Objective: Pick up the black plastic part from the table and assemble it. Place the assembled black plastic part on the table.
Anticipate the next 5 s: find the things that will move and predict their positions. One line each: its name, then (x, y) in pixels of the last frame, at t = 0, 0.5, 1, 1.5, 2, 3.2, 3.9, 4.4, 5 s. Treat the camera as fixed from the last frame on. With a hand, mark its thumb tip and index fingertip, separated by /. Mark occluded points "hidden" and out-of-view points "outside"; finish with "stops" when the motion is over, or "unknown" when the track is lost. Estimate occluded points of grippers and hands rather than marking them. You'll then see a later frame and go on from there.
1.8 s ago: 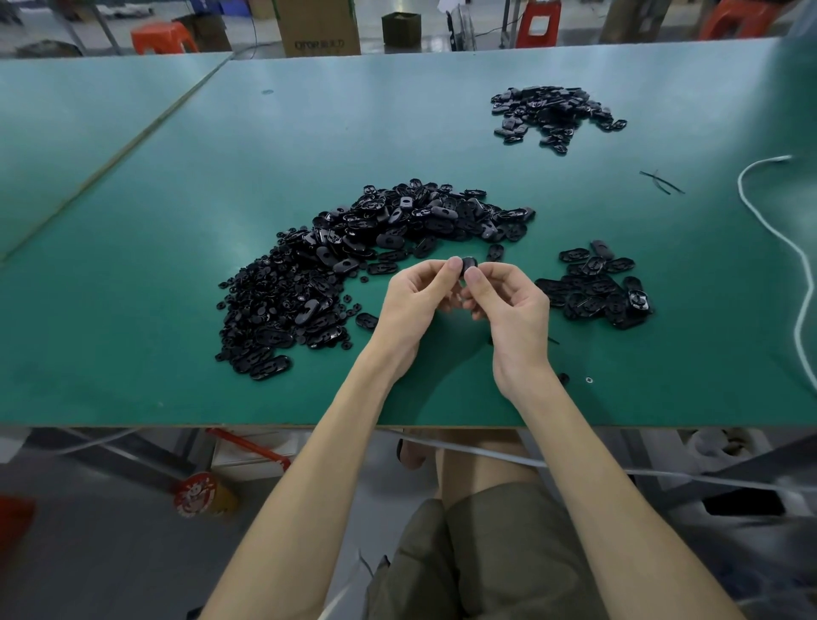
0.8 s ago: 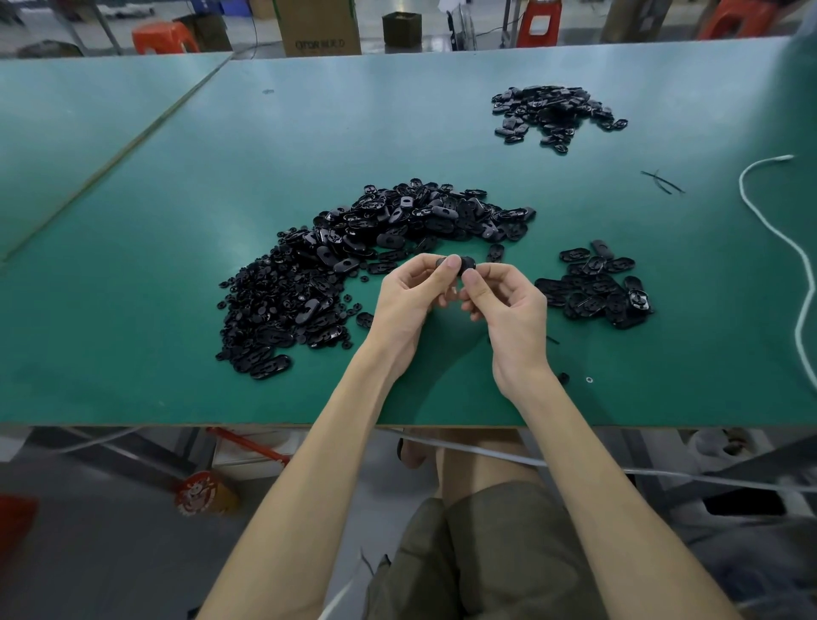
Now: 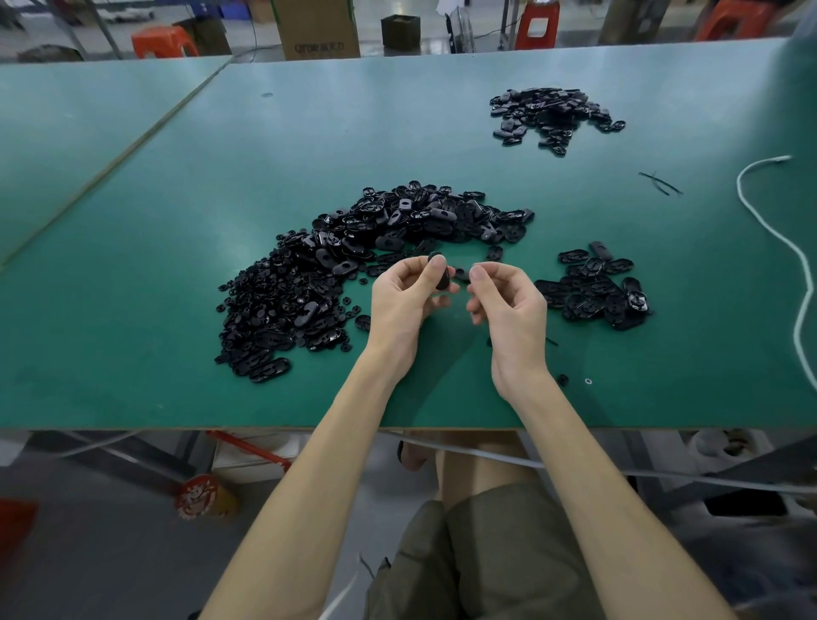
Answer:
black oval plastic part: (439, 270) (467, 275) (473, 276) (471, 275) (465, 278) (507, 245) hidden hidden hidden
left hand: (443, 265)/(444, 269) (461, 281)/(467, 268) (458, 282)/(469, 269) (464, 282)/(470, 273) (456, 287)/(462, 279) (493, 255)/(500, 242) (448, 275)/(438, 269) (460, 274)/(456, 269) (398, 254)/(399, 260)
right hand: (474, 272)/(476, 274) (478, 273)/(476, 272) (490, 269)/(484, 280) (483, 268)/(479, 280) (474, 275)/(473, 284) (486, 279)/(477, 279) (486, 283)/(476, 276) (490, 283)/(481, 276) (478, 281)/(473, 278)

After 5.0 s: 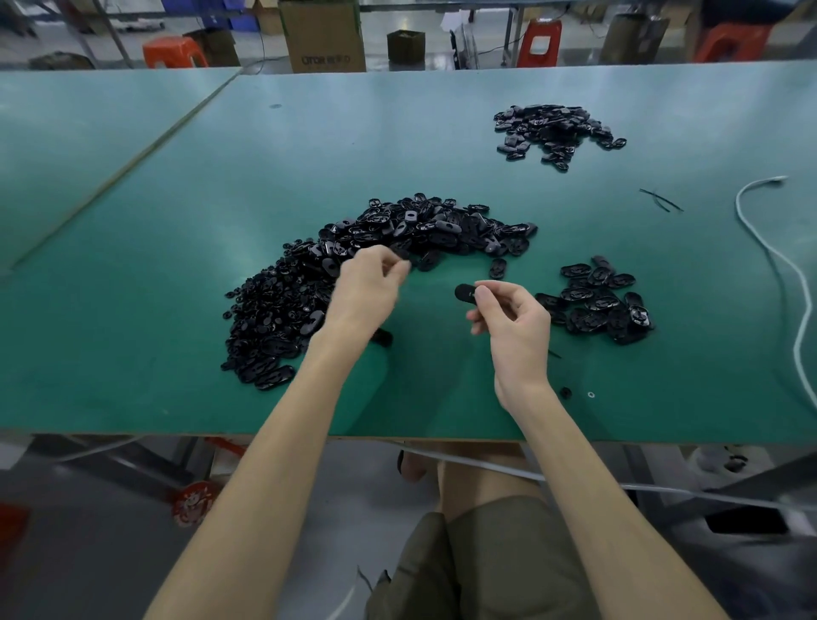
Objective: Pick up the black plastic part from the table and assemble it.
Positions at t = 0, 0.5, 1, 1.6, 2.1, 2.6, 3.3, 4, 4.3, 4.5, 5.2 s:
black oval plastic part: (468, 294) (466, 295) (483, 288) (492, 285) (496, 282) (492, 277) (498, 277) (493, 276) (492, 275) (492, 275) (483, 271)
left hand: (403, 266)/(404, 272) (370, 277)/(358, 274) (471, 273)/(461, 270) (480, 281)/(474, 270) (484, 287)/(477, 273) (476, 282)/(475, 275) (484, 287)/(484, 280) (486, 288)/(477, 283) (486, 288)/(478, 284) (486, 287)/(477, 284) (482, 280)/(481, 281)
right hand: (482, 294)/(477, 291) (480, 295)/(475, 291) (489, 295)/(493, 284) (497, 295)/(502, 283) (496, 292)/(503, 287) (492, 290)/(499, 285) (495, 291)/(501, 290) (494, 296)/(498, 287) (496, 295)/(499, 285) (495, 294)/(498, 285) (496, 286)/(493, 276)

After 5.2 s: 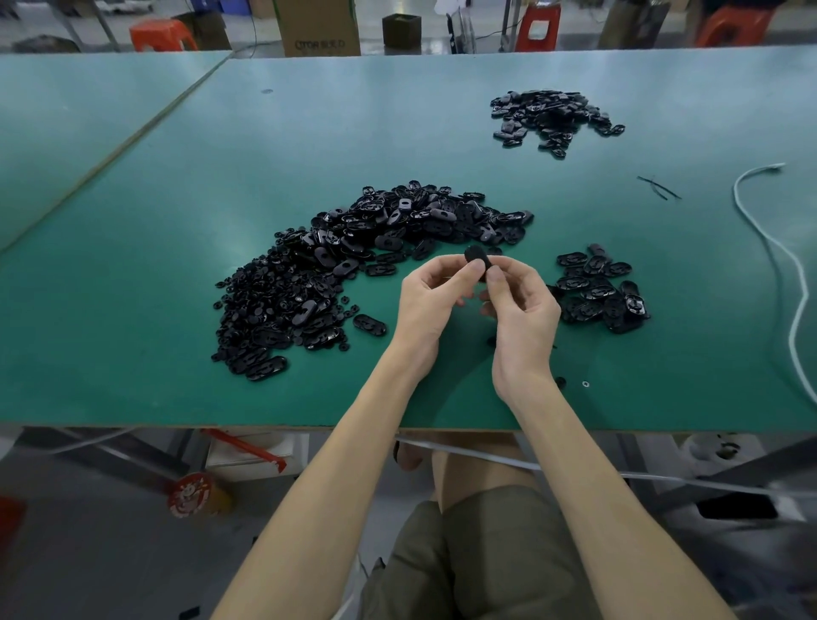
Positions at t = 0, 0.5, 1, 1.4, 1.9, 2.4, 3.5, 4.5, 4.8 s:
black oval plastic part: (477, 260) (478, 270) (501, 277) (497, 279) (498, 277) (500, 277) (485, 277) (492, 264) (562, 257)
left hand: (477, 269)/(476, 269) (480, 270)/(481, 279) (494, 281)/(500, 284) (493, 284)/(497, 286) (488, 282)/(498, 278) (488, 281)/(500, 278) (480, 290)/(491, 287) (484, 273)/(490, 266) (563, 262)/(560, 249)
right hand: (491, 274)/(488, 264) (497, 272)/(492, 267) (519, 263)/(502, 264) (513, 265)/(497, 268) (513, 271)/(499, 265) (515, 268)/(501, 264) (497, 269)/(494, 272) (516, 279)/(503, 267) (526, 270)/(509, 258)

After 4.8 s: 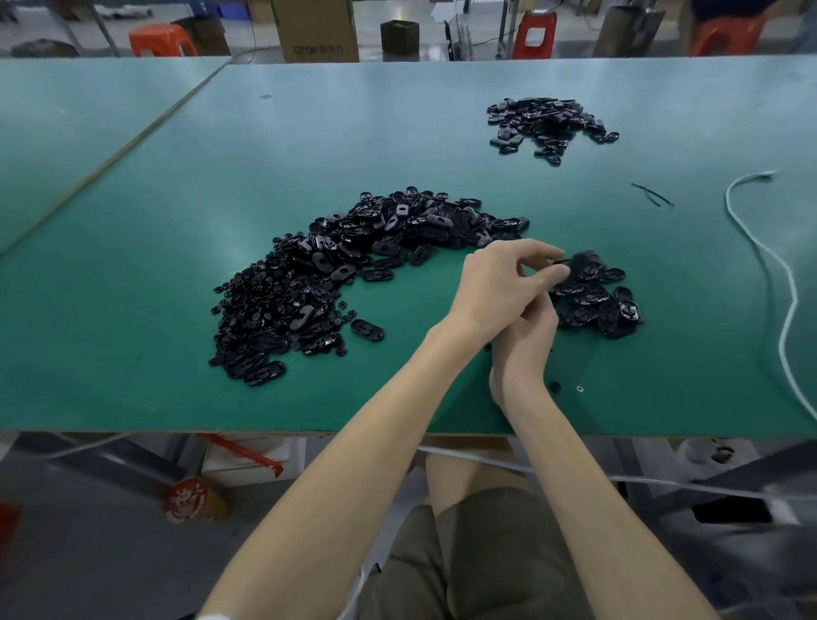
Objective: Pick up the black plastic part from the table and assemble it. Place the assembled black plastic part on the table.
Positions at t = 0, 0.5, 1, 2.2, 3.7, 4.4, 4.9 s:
black oval plastic part: (557, 263) (583, 297) stops
black oval plastic part: hidden hidden (429, 287) (462, 287) (482, 294) (480, 286) (485, 286)
left hand: (557, 268)/(554, 256) (378, 268)/(380, 255) (421, 277)/(422, 284) (455, 265)/(455, 266) (476, 296)/(476, 289) (481, 298)/(475, 288) (481, 296)/(484, 281)
right hand: (521, 277)/(504, 265) (499, 293)/(500, 280) (471, 285)/(477, 265) (475, 289)/(472, 281) (494, 284)/(490, 281) (489, 283)/(485, 275) (496, 281)/(491, 273)

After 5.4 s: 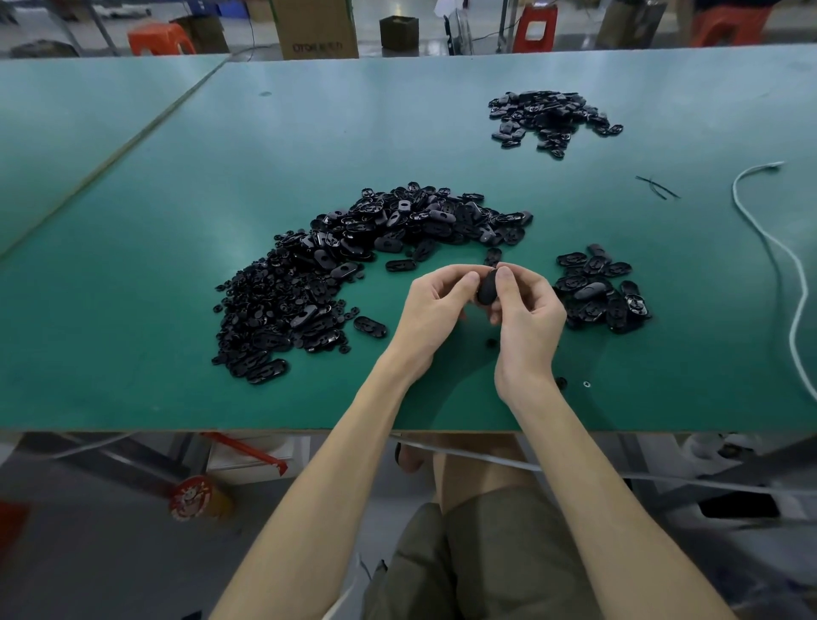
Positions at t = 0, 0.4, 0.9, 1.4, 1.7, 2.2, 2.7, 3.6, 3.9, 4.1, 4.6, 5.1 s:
black oval plastic part: (488, 288) (489, 285) (487, 282) (484, 279) (475, 281) (483, 281) (488, 266) (590, 291) stops
black oval plastic part: hidden hidden hidden hidden hidden hidden hidden hidden hidden (401, 273) (470, 291) (468, 293)
left hand: (468, 282)/(486, 275) (484, 289)/(484, 279) (482, 284)/(481, 273) (479, 287)/(482, 277) (468, 294)/(473, 281) (479, 291)/(480, 276) (485, 272)/(491, 260) (342, 272)/(349, 255) (338, 281)/(345, 267) (395, 277)/(398, 267) (372, 272)/(373, 261) (363, 280)/(353, 274)
right hand: (504, 274)/(499, 271) (502, 271)/(497, 269) (496, 275)/(494, 272) (496, 274)/(496, 271) (485, 281)/(486, 276) (496, 278)/(496, 274) (504, 280)/(495, 272) (495, 288)/(487, 277) (494, 288)/(487, 277) (492, 286)/(483, 277) (487, 278)/(484, 277) (485, 278)/(482, 278)

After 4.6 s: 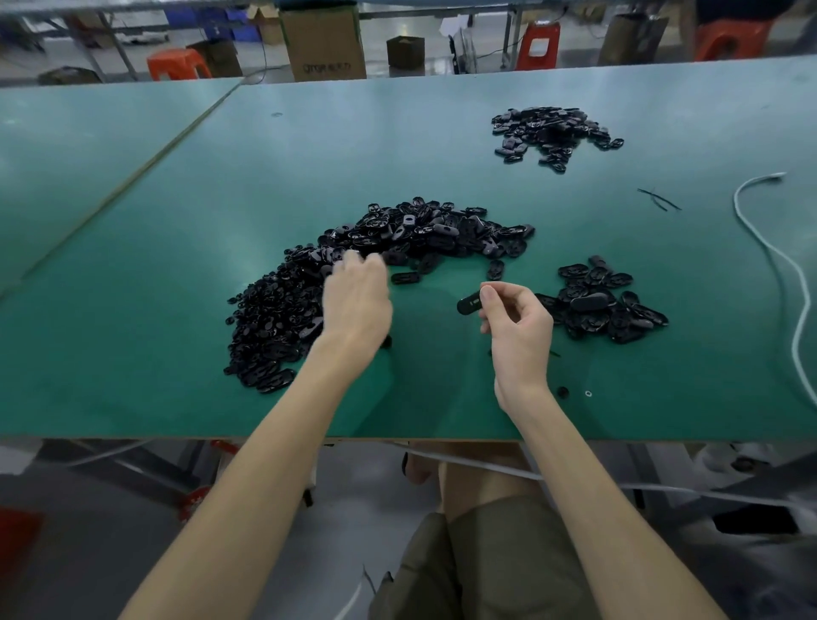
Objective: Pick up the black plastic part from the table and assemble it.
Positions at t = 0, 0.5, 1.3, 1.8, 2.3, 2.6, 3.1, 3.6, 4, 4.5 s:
black oval plastic part: (472, 303) (470, 305) (482, 298) (493, 277) (483, 275) (489, 276) (485, 278) (477, 280) stops
left hand: (377, 285)/(378, 274) (368, 293)/(359, 287) (462, 278)/(467, 272) (477, 294)/(471, 279) (475, 291)/(470, 280) (474, 290)/(469, 279) (482, 293)/(469, 268) (476, 291)/(472, 277) (478, 285)/(479, 278) (479, 283)/(482, 285)
right hand: (489, 290)/(486, 289) (486, 290)/(483, 290) (501, 286)/(497, 288) (503, 291)/(504, 289) (490, 293)/(492, 290) (499, 291)/(500, 290) (496, 293)/(497, 292) (489, 298)/(489, 294) stops

